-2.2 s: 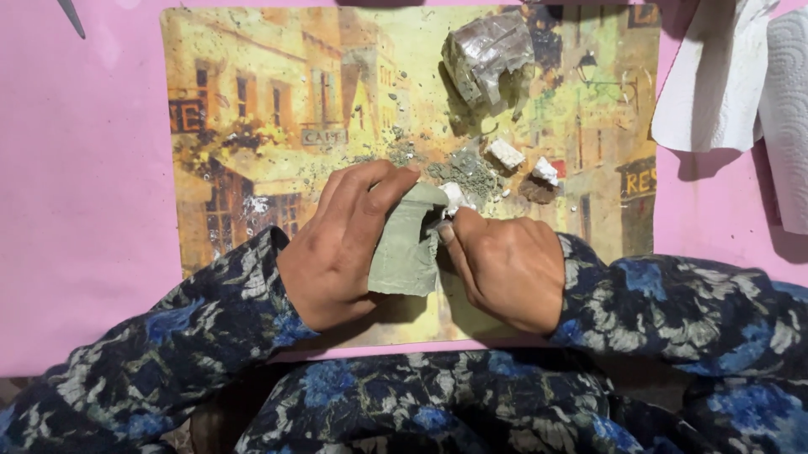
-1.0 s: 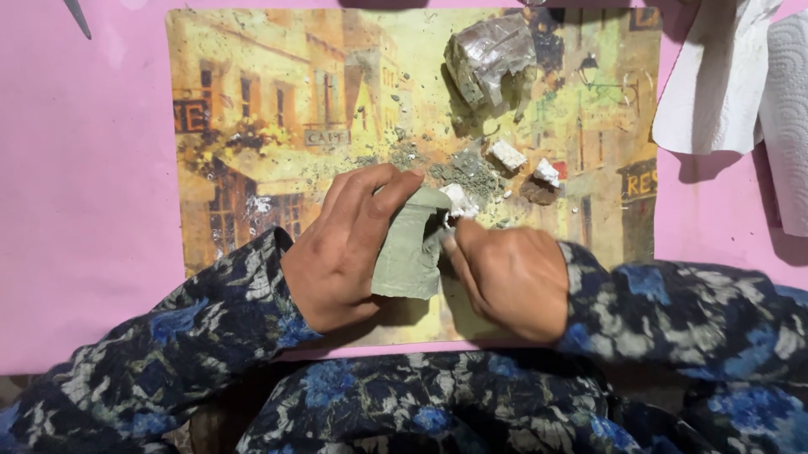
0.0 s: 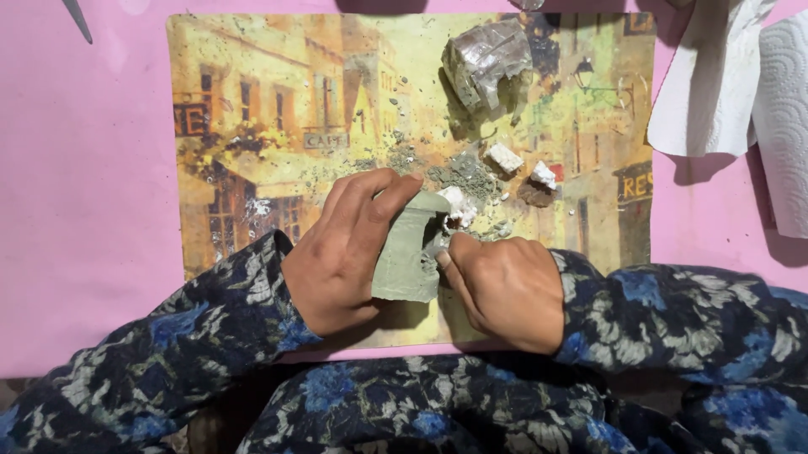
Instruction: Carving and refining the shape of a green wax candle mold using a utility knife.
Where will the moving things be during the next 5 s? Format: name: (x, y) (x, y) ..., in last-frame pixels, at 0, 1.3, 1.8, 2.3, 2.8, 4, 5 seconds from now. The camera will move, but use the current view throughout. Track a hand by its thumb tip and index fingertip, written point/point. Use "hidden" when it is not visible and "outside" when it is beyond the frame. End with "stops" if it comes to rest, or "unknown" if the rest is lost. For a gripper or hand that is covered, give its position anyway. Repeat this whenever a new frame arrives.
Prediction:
red-handled utility knife: (502, 275) (509, 253) (509, 250) (505, 274) (508, 275) (512, 252) (512, 255)
right hand: (439, 259)/(470, 263) (448, 239)/(474, 242) (450, 233)/(479, 237) (444, 259)/(472, 261) (447, 255)/(478, 264) (449, 241)/(480, 248) (445, 252)/(475, 259)

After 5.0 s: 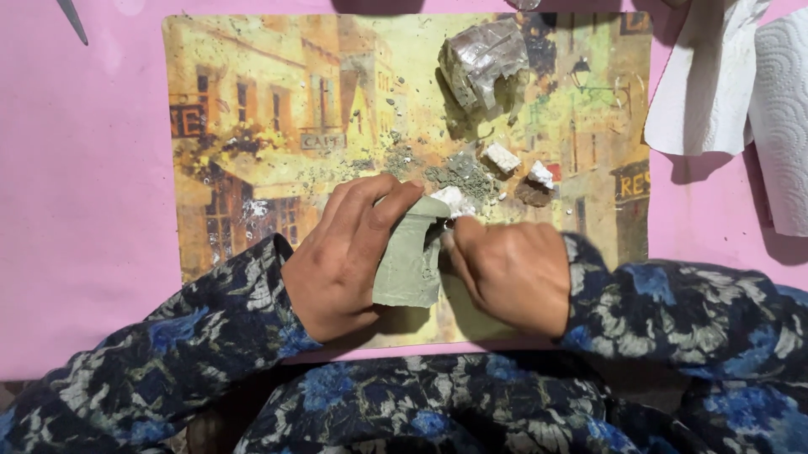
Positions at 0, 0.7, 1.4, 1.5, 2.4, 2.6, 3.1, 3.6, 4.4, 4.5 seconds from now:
green wax candle mold: (410, 252) (409, 252) (394, 226) (400, 236) (389, 218) stops
red-handled utility knife: (509, 256) (505, 272) (559, 227) (560, 216) (524, 202) (520, 189) (528, 204) (529, 212) (528, 186) (528, 181)
left hand: (411, 290)/(415, 186) (413, 289)/(416, 186) (425, 287)/(387, 159) (430, 274)/(386, 161) (413, 271)/(369, 150) (420, 266)/(371, 147) (418, 267)/(371, 149) (414, 269)/(373, 151) (416, 265)/(379, 150) (413, 262)/(376, 150)
right hand: (442, 253)/(472, 260) (442, 267)/(473, 267) (495, 228)/(514, 226) (495, 217)/(516, 218) (449, 238)/(471, 225) (443, 217)/(467, 207) (446, 224)/(474, 220) (445, 243)/(474, 234) (440, 223)/(463, 208) (441, 217)/(465, 201)

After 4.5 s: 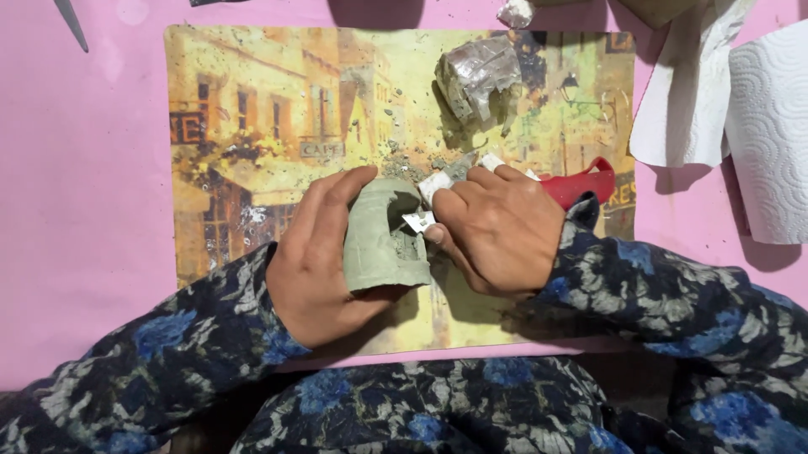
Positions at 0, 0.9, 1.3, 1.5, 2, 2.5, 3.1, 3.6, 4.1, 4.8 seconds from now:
red-handled utility knife: (518, 201) (519, 202) (532, 206) (530, 212) (524, 209) (523, 213) (521, 221) (514, 227) (523, 220) (522, 220)
right hand: (433, 235)/(457, 220) (433, 241)/(460, 226) (446, 235)/(474, 222) (459, 227)/(477, 219) (461, 223)/(467, 203) (448, 223)/(470, 205) (450, 227)/(469, 214) (444, 234)/(467, 226) (449, 234)/(468, 221) (452, 229)/(469, 212)

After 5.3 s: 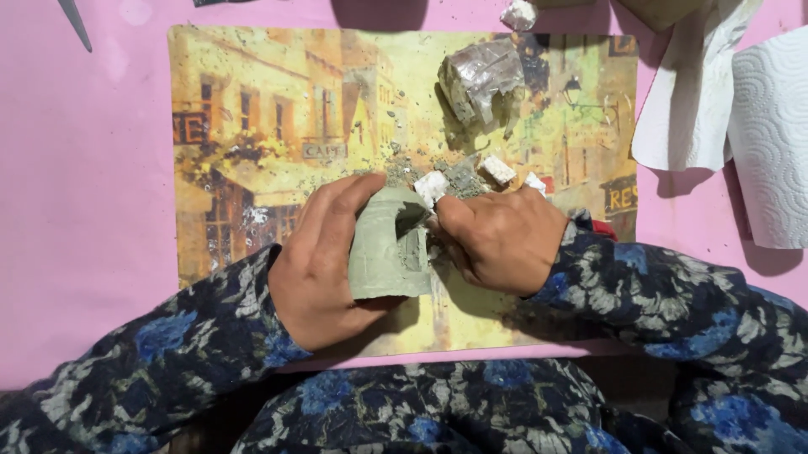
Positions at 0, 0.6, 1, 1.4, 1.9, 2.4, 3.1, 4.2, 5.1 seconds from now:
green wax candle mold: (389, 245) (390, 245) (388, 243) (389, 241) (390, 245) (378, 230) (382, 231) (379, 226) (392, 243)
red-handled utility knife: (515, 226) (528, 224) (530, 221) (529, 223) (530, 225) (564, 221) (548, 214) (537, 223) (546, 222)
left hand: (408, 286)/(375, 175) (410, 286)/(377, 174) (407, 286)/(377, 175) (408, 280)/(378, 172) (412, 284)/(380, 172) (396, 282)/(377, 159) (393, 281)/(379, 158) (390, 281)/(370, 154) (411, 290)/(378, 176)
right hand: (444, 233)/(463, 219) (443, 233)/(470, 217) (449, 229)/(469, 214) (440, 237)/(465, 215) (448, 237)/(468, 218) (489, 208)/(528, 218) (465, 227)/(484, 218) (460, 219)/(495, 225) (460, 232)/(491, 228)

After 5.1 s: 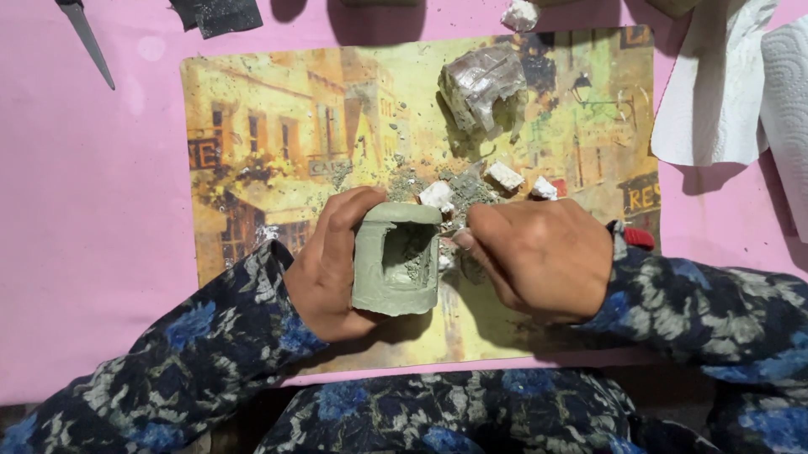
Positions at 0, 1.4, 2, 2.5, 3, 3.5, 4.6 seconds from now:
red-handled utility knife: (549, 235) (533, 234) (533, 228) (538, 227) (530, 217) (539, 218) (551, 233)
right hand: (464, 246)/(494, 241) (447, 277)/(465, 258) (453, 277)/(468, 258) (457, 274)/(467, 253) (447, 264)/(460, 246) (451, 263)/(466, 247) (463, 271)/(485, 249)

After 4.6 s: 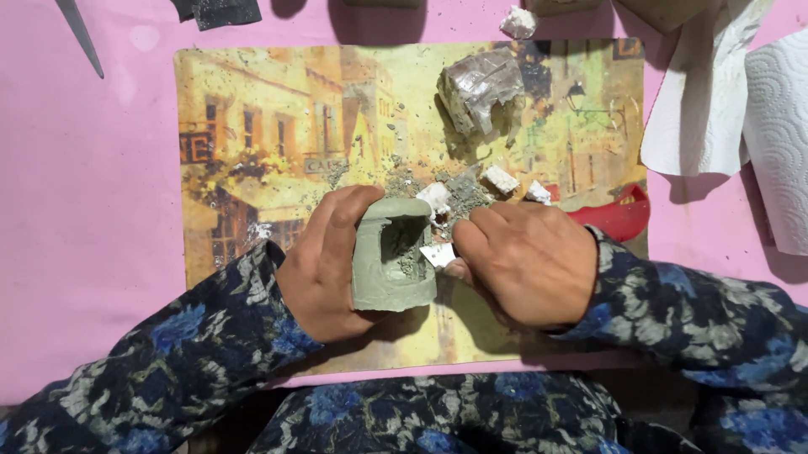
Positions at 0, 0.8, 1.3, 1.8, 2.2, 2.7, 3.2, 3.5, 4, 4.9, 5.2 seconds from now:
red-handled utility knife: (543, 232) (535, 219) (539, 218) (536, 230) (526, 223) (534, 224) (544, 221) (539, 221) (530, 222) (537, 238) (533, 227)
left hand: (424, 301)/(381, 189) (423, 298)/(382, 184) (416, 292)/(383, 186) (423, 299)/(381, 189) (415, 282)/(383, 186) (421, 291)/(386, 186) (419, 293)/(380, 187) (427, 296)/(385, 185) (413, 291)/(387, 190) (420, 288)/(384, 188) (420, 286)/(387, 188)
right hand: (455, 270)/(477, 248) (439, 255)/(469, 237) (444, 244)/(476, 235) (444, 263)/(471, 251) (440, 255)/(470, 244) (441, 251)/(473, 245) (445, 247)/(479, 238) (444, 242)/(479, 240) (437, 248)/(468, 240) (441, 257)/(474, 252) (441, 262)/(476, 254)

